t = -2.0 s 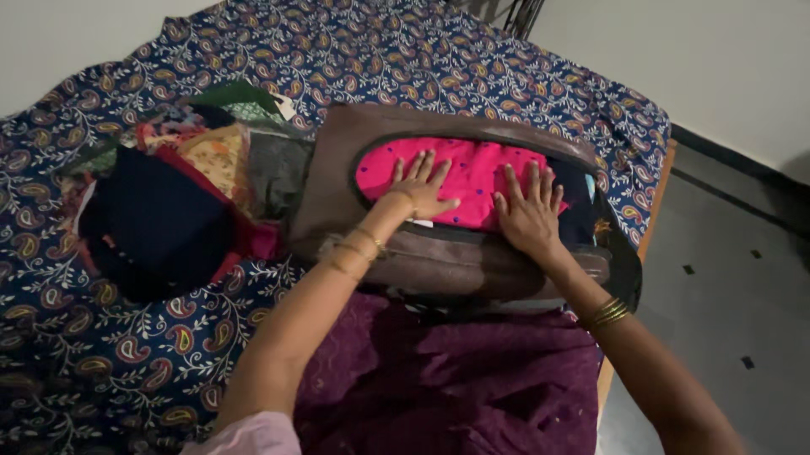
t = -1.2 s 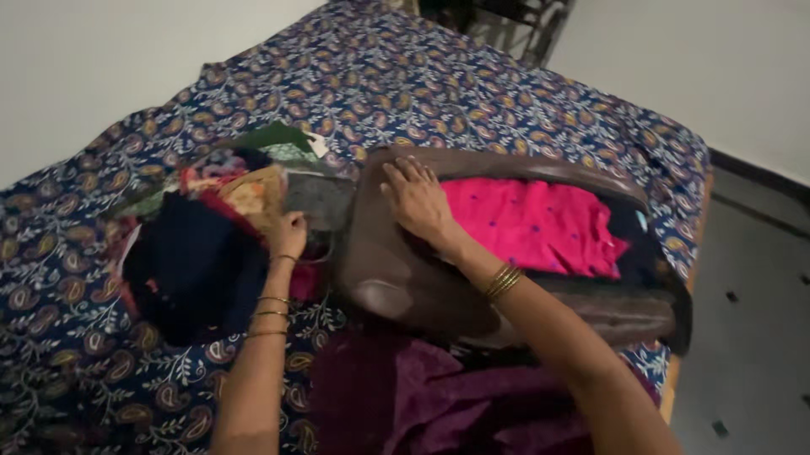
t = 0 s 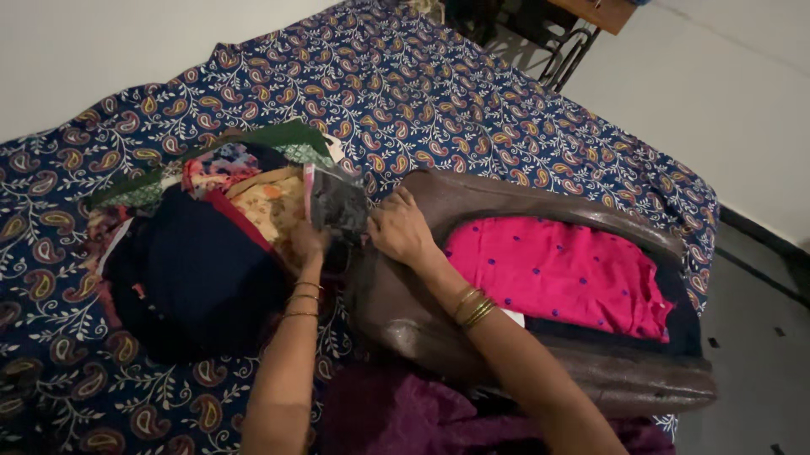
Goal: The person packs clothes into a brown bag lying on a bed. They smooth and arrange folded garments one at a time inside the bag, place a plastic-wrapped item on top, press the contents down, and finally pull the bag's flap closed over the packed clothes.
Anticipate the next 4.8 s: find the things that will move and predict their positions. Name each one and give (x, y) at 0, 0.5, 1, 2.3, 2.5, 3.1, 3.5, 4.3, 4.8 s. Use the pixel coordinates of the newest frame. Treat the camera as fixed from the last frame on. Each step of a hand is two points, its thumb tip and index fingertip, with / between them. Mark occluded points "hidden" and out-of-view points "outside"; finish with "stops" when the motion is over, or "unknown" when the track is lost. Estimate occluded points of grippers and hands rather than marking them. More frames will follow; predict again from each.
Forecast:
plastic-wrapped black garment: (335, 212) (329, 142) (370, 125) (606, 304) (609, 296) (636, 308) (618, 307) (614, 298) (624, 283)
left hand: (330, 228)/(305, 215) (312, 176)/(289, 168) (339, 154)/(309, 151) (574, 264)/(561, 236) (579, 261)/(574, 238) (619, 241)/(591, 215) (627, 237)/(593, 219) (620, 237)/(606, 217) (671, 333)/(655, 250)
right hand: (370, 222)/(377, 224) (373, 224)/(373, 213) (426, 190)/(440, 163) (679, 308)/(669, 278) (677, 307)/(669, 280) (648, 281)/(658, 250) (637, 279)/(653, 249) (614, 251)/(622, 228) (610, 241)/(614, 222)

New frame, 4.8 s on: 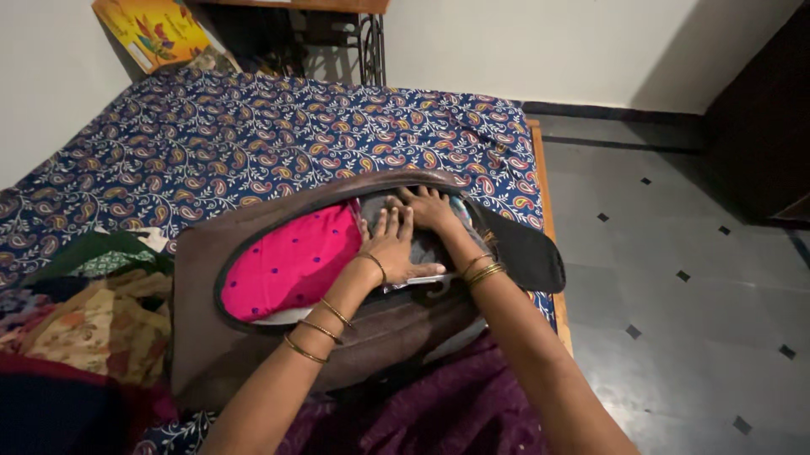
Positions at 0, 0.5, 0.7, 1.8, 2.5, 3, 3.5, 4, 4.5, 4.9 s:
plastic-wrapped black garment: (418, 240) (419, 239) (423, 235) (422, 235) (421, 241) (418, 246) (408, 245) (414, 240) (407, 244) (401, 256)
left hand: (441, 272)/(404, 206) (428, 259)/(401, 207) (428, 249)/(403, 204) (425, 271)/(396, 204) (419, 283)/(402, 208) (413, 302)/(405, 222) (430, 274)/(408, 225) (435, 263)/(417, 230) (420, 281)/(402, 246) (320, 302)/(315, 296)
right hand: (393, 210)/(394, 190) (440, 289)/(421, 234) (439, 281)/(427, 234) (434, 292)/(435, 284) (423, 314)/(435, 293) (460, 273)/(468, 275) (442, 242)/(455, 253) (407, 223)/(403, 207) (387, 236)/(386, 207) (288, 268)/(282, 238)

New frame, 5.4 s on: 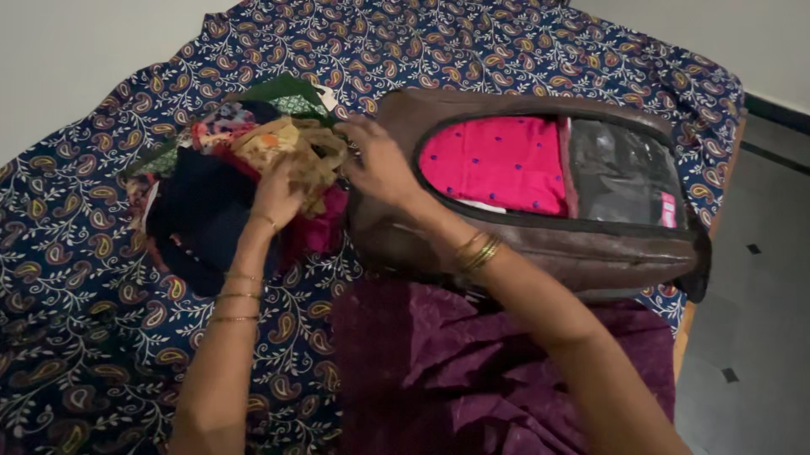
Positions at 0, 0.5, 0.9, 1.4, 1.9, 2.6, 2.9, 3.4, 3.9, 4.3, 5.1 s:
navy blue garment: (213, 211) (225, 218) (226, 219) (217, 218) (196, 219) (183, 126) (127, 84) (72, 85) (374, 65) (484, 62) (489, 151)
left hand: (303, 184)/(299, 154) (295, 257)/(246, 216) (285, 252)/(248, 217) (249, 244)/(239, 215) (155, 186)/(148, 171) (103, 59)/(115, 36) (5, 8)/(22, 0) outside outside outside (474, 111)/(451, 93)
right hand: (344, 155)/(341, 126) (284, 204)/(285, 198) (304, 209)/(307, 202) (294, 215)/(298, 206) (297, 213)/(296, 202) (306, 175)/(297, 163) (313, 157)/(292, 158) (426, 170)/(421, 152) (569, 54)/(568, 17) outside (586, 109)/(595, 112)

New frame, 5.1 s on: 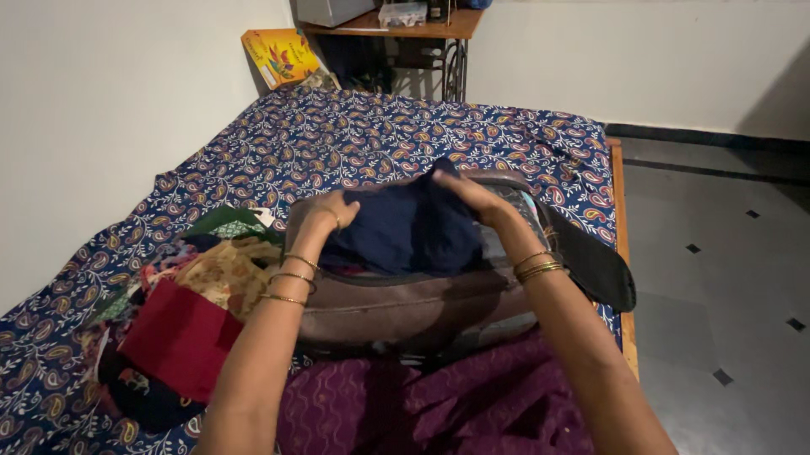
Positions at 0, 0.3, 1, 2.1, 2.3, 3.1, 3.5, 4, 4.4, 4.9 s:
navy blue garment: (400, 227) (404, 226) (392, 232) (390, 246) (394, 240) (396, 245) (410, 241) (412, 228) (412, 223) (405, 229)
left hand: (361, 203)/(341, 194) (357, 217)/(334, 187) (354, 209)/(334, 187) (374, 243)/(362, 223) (370, 240)/(360, 222) (384, 232)/(369, 220) (368, 219)/(359, 206) (366, 207)/(355, 199) (369, 207)/(348, 202) (372, 218)/(350, 210)
right hand: (439, 177)/(455, 176) (426, 192)/(419, 171) (388, 217)/(387, 188) (382, 233)/(385, 220) (381, 228)/(383, 214) (389, 231)/(387, 219) (371, 256)/(372, 219) (367, 265)/(353, 242) (371, 243)/(369, 229) (347, 270)/(335, 232)

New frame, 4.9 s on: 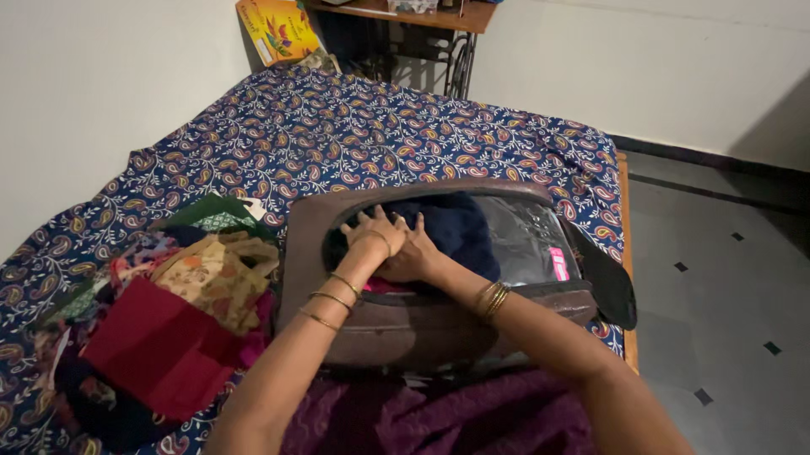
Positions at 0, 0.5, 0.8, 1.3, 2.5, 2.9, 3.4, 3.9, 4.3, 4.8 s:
navy blue garment: (433, 234) (423, 229) (418, 232) (419, 233) (398, 249) (400, 242) (427, 242) stops
folded red garment: (161, 346) (161, 346) (161, 346) (161, 346) (161, 346) (161, 346) (161, 346) (161, 346) (132, 349) (129, 350)
left hand: (399, 218)/(374, 207) (388, 214)/(362, 206) (394, 218)/(383, 208) (377, 219)/(373, 215) (378, 242)/(372, 230) (388, 251)/(367, 228) (311, 276)/(312, 252) (187, 364)/(174, 347) (196, 376)/(183, 344) (176, 394)/(166, 354)
right hand: (369, 271)/(360, 229) (364, 255)/(356, 218) (353, 239)/(350, 220) (366, 257)/(363, 225) (396, 239)/(407, 220) (400, 253)/(402, 221) (334, 266)/(328, 246) (184, 339)/(184, 321) (208, 385)/(208, 359) (212, 396)/(223, 366)

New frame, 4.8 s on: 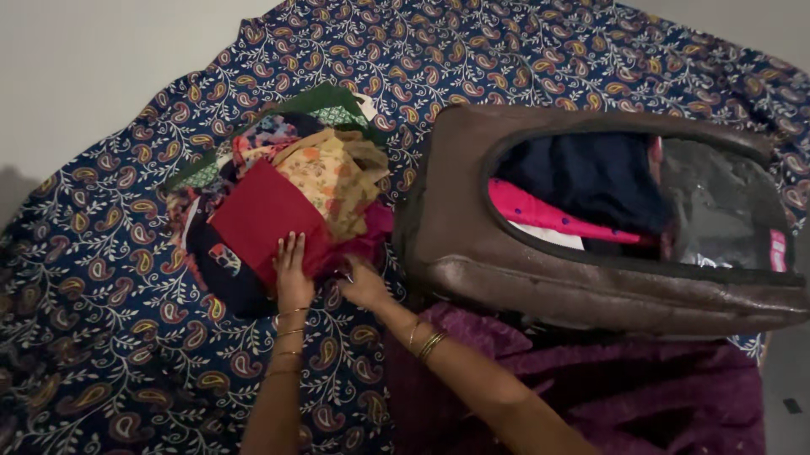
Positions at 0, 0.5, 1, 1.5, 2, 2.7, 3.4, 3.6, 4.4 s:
folded red garment: (270, 222) (254, 204) (250, 189) (293, 165) (490, 128) (605, 146) (570, 171) (612, 179) (628, 182)
left hand: (305, 270)/(301, 233) (264, 225)/(244, 211) (228, 214)/(204, 182) (219, 190)/(221, 147) (410, 127)/(409, 107) (526, 86)/(523, 85) (536, 150)/(511, 113) (541, 153)/(524, 117) (585, 169)/(579, 140)
right hand: (339, 281)/(346, 256) (337, 285)/(346, 253) (344, 234)/(324, 239) (444, 160)/(400, 147) (684, 141)/(624, 117) (792, 159)/outside (707, 186)/(707, 172) (621, 233)/(623, 202) (582, 217)/(566, 197)

